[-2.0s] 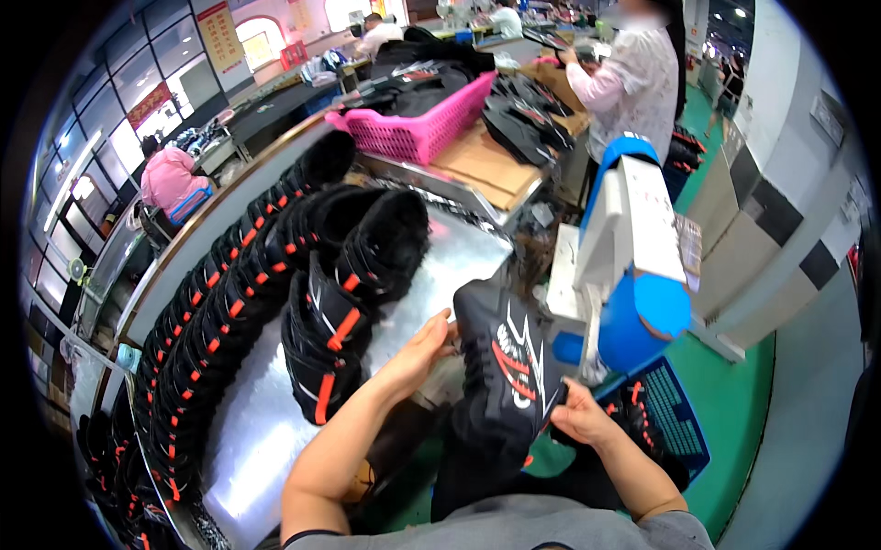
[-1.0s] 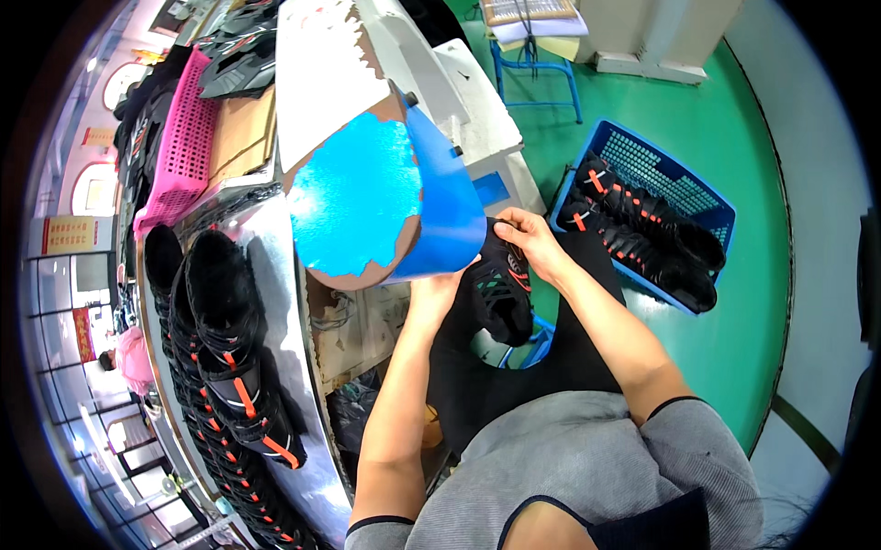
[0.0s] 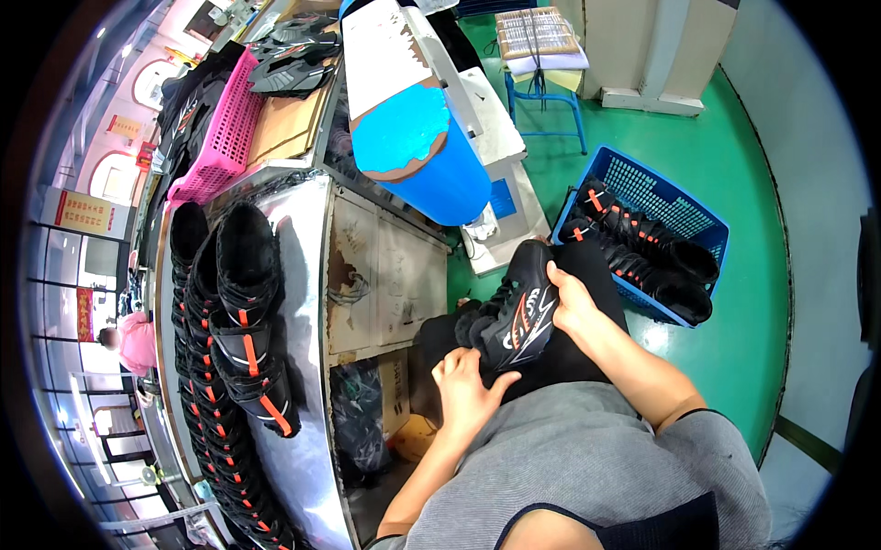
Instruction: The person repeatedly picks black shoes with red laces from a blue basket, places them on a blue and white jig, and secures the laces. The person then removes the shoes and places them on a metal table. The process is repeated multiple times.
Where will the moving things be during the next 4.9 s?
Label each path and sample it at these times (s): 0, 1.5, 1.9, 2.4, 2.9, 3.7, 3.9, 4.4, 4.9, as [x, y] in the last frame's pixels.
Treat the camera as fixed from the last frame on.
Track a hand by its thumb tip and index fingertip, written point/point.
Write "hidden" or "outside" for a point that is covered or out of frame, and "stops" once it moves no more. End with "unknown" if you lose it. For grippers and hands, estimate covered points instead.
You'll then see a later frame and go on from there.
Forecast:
black shoe upper with orange heel tab: [512, 313] [444, 323] [463, 265] [476, 269] [460, 258] [192, 213] [230, 213] [225, 232] [220, 235]
black shoe upper with orange heel tab: [248, 264] [248, 264] [248, 264] [248, 264] [248, 264] [248, 264] [248, 264] [266, 254] [294, 247]
black shoe upper with orange heel tab: [251, 344] [251, 344] [251, 344] [251, 344] [251, 344] [251, 344] [251, 344] [251, 344] [271, 349]
left hand: [510, 374]/[483, 357] [399, 328]/[423, 314] [458, 258]/[446, 247] [425, 227]/[437, 226] [464, 268]/[455, 263] [217, 248]/[210, 244] [242, 258]/[238, 250] [232, 259]/[231, 255] [267, 304]/[245, 276]
right hand: [546, 263]/[533, 264] [488, 317]/[480, 311] [480, 244]/[482, 237] [478, 212]/[481, 217] [496, 253]/[498, 251] [365, 263]/[362, 257] [240, 290]/[222, 256] [262, 318]/[256, 289] [258, 302]/[273, 273]

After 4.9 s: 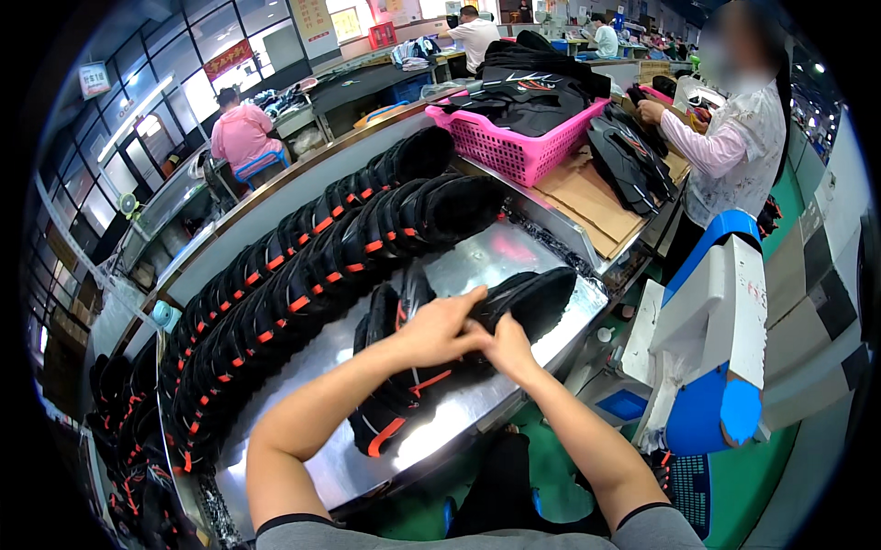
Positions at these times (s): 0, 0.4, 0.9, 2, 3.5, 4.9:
black shoe upper with orange heel tab: [523, 307] [571, 333] [601, 491] [611, 479] [618, 460] [623, 453]
black shoe upper with orange heel tab: [434, 368] [477, 315] [481, 307] stops
left hand: [489, 344]/[482, 290] [478, 339]/[473, 284] [597, 458]/[604, 446] [604, 442]/[609, 437] [618, 415]/[616, 402] [627, 402]/[624, 401]
right hand: [468, 322]/[490, 307] [585, 370]/[579, 340] [637, 488]/[633, 465] [638, 445]/[633, 448] [647, 446]/[642, 443] [653, 430]/[651, 432]

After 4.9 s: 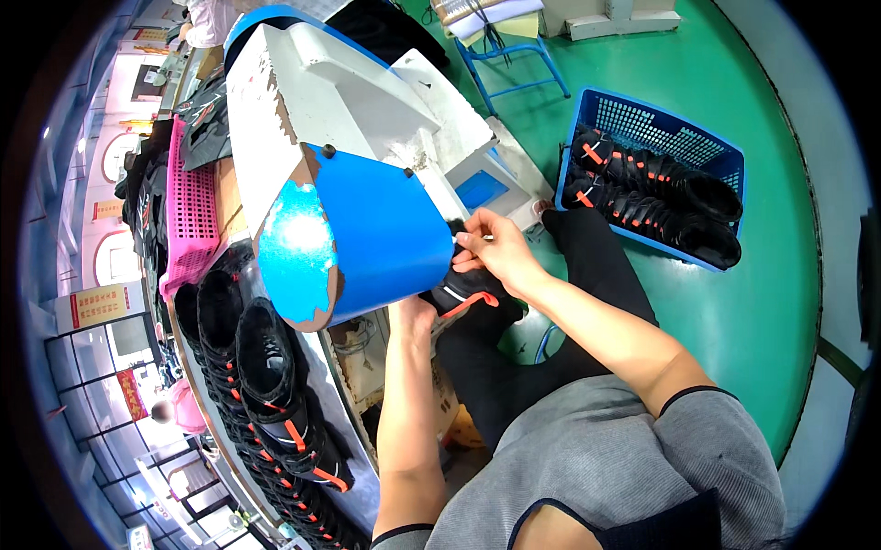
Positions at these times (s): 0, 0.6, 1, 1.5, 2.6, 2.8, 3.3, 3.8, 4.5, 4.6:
black shoe upper with orange heel tab: [468, 285] [274, 354] [217, 293] [209, 308] stops
black shoe upper with orange heel tab: [267, 357] [267, 357] [267, 357] [272, 343] [503, 301] [508, 298] [508, 293] [484, 348] [482, 312] [482, 303]
black shoe upper with orange heel tab: [286, 426] [286, 426] [286, 426] [283, 437] [275, 408] stops
left hand: [410, 249]/[421, 241] [368, 395]/[341, 385] [233, 320]/[230, 310] [234, 394]/[231, 386] [446, 274]/[445, 258] [453, 266]/[444, 248] [462, 272]/[452, 255] [431, 368]/[420, 351] [451, 327]/[445, 318] [445, 313]/[442, 305]
right hand: [458, 236]/[463, 238] [401, 373]/[388, 352] [435, 336]/[430, 331] [254, 382]/[245, 361] [485, 249]/[490, 253] [491, 237]/[489, 245] [496, 234]/[496, 243] [486, 301]/[486, 302] [485, 306]/[482, 284] [478, 293]/[478, 274]

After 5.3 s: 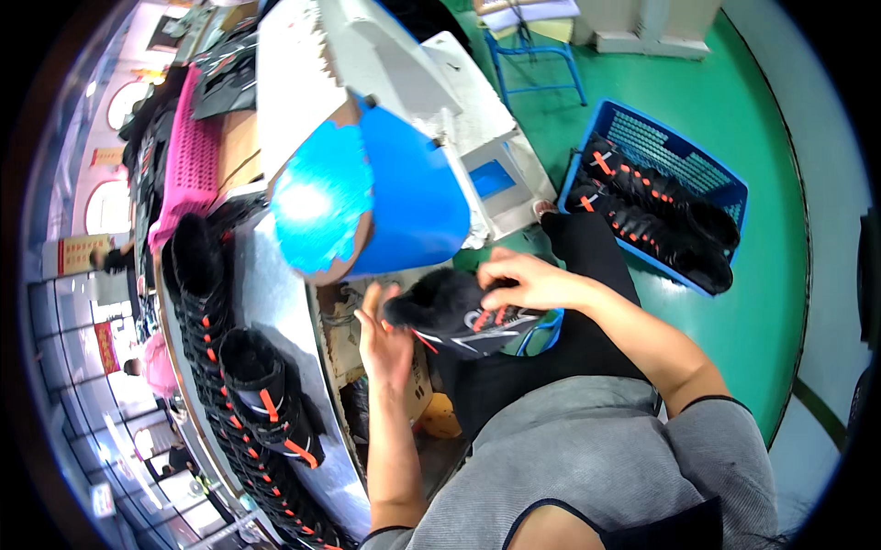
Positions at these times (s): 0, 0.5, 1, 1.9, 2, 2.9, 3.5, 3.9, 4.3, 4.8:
black shoe upper with orange heel tab: [461, 313] [433, 286] [469, 282] [260, 323] [196, 268] [195, 254] stops
black shoe upper with orange heel tab: [255, 374] [255, 374] [255, 374] [255, 374] [255, 374] [243, 370] [465, 353] [498, 289] [496, 275] [490, 325]
black shoe upper with orange heel tab: [292, 439] [292, 439] [292, 439] [292, 439] [292, 439] [240, 402] [272, 415] stops
left hand: [372, 306]/[399, 285] [445, 312]/[439, 285] [444, 260]/[432, 251] [351, 352]/[326, 348] [244, 298]/[230, 277] [293, 418]/[241, 404] [387, 324]/[406, 304] [454, 262]/[445, 246] [466, 248]/[453, 228] [445, 337]/[420, 317]
right hand: [486, 305]/[486, 291] [470, 275]/[466, 256] [472, 243]/[474, 237] [435, 304]/[425, 291] [452, 300]/[447, 295] [261, 394]/[260, 378] [505, 345]/[475, 315] [483, 241]/[485, 238] [492, 216]/[490, 224] [506, 262]/[502, 268]

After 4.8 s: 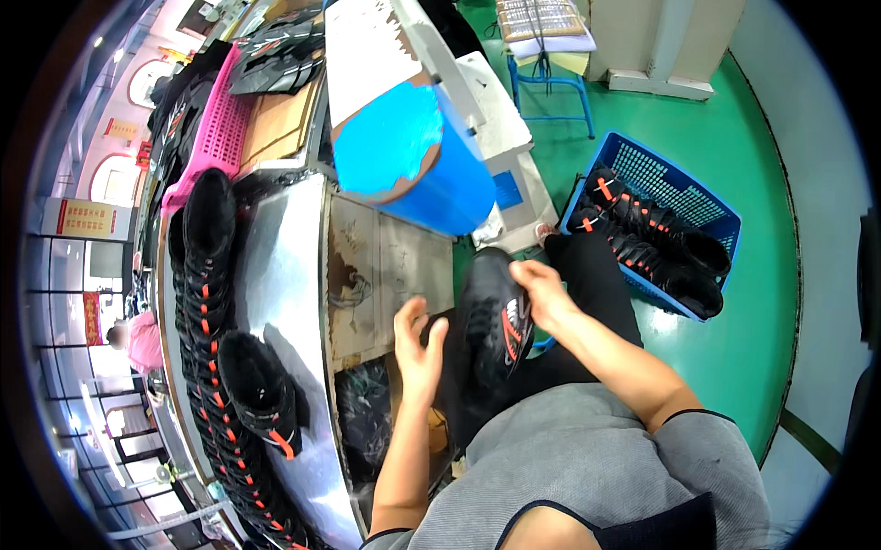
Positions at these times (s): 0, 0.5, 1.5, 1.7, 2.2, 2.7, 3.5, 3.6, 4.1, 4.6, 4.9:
black shoe upper with orange heel tab: [493, 323] [508, 329] [486, 308] [463, 305] [482, 265] [483, 264] [218, 205] [223, 202] [210, 209] stops
black shoe upper with orange heel tab: [259, 392] [259, 392] [259, 392] [259, 392] [259, 392] [259, 392] [259, 392] [259, 392] [259, 392] [336, 294] [427, 324]
black shoe upper with orange heel tab: hidden hidden hidden hidden hidden hidden hidden hidden [285, 432] [265, 348] [247, 361]
left hand: [451, 326]/[427, 306] [483, 345]/[468, 330] [402, 297]/[433, 289] [427, 313]/[449, 300] [451, 246]/[443, 234] [471, 252]/[458, 234] [236, 233]/[232, 224] [242, 229]/[236, 221] [244, 401]/[232, 396] [310, 386]/[263, 361] [313, 367]/[289, 350]
right hand: [513, 263]/[508, 270] [521, 293]/[514, 269] [517, 293]/[513, 288] [509, 308]/[497, 296] [479, 238]/[485, 234] [499, 245]/[501, 242] [516, 330]/[513, 325] [526, 339]/[523, 333] [433, 348]/[429, 339] [334, 270]/[334, 269] [429, 290]/[424, 288]

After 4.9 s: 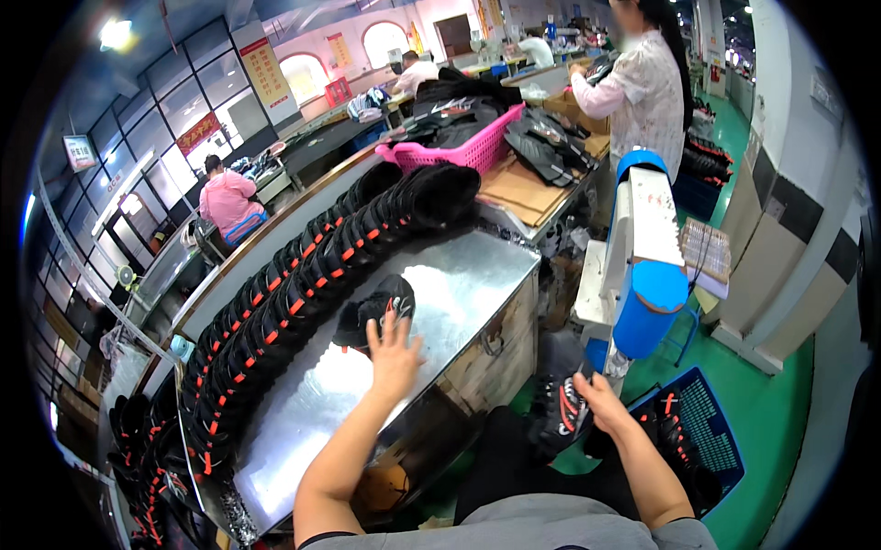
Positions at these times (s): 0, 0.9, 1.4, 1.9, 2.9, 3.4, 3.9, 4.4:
black shoe upper with orange heel tab: [557, 396] [588, 415] [587, 419] [579, 427] [580, 402] [551, 421] [579, 386] [586, 389]
left hand: [427, 364]/[425, 337] [585, 370]/[585, 357] [579, 373]/[586, 370] [562, 463]/[552, 435] [589, 363]/[588, 353] [559, 385]/[578, 396] [591, 367]/[588, 351] [596, 353]/[592, 347]
right hand: [575, 377]/[562, 376] [622, 381]/[615, 385] [615, 375]/[608, 381] [622, 419]/[616, 417] [619, 375]/[616, 375] [605, 422]/[601, 416] [607, 374]/[609, 372] [620, 364]/[621, 366]

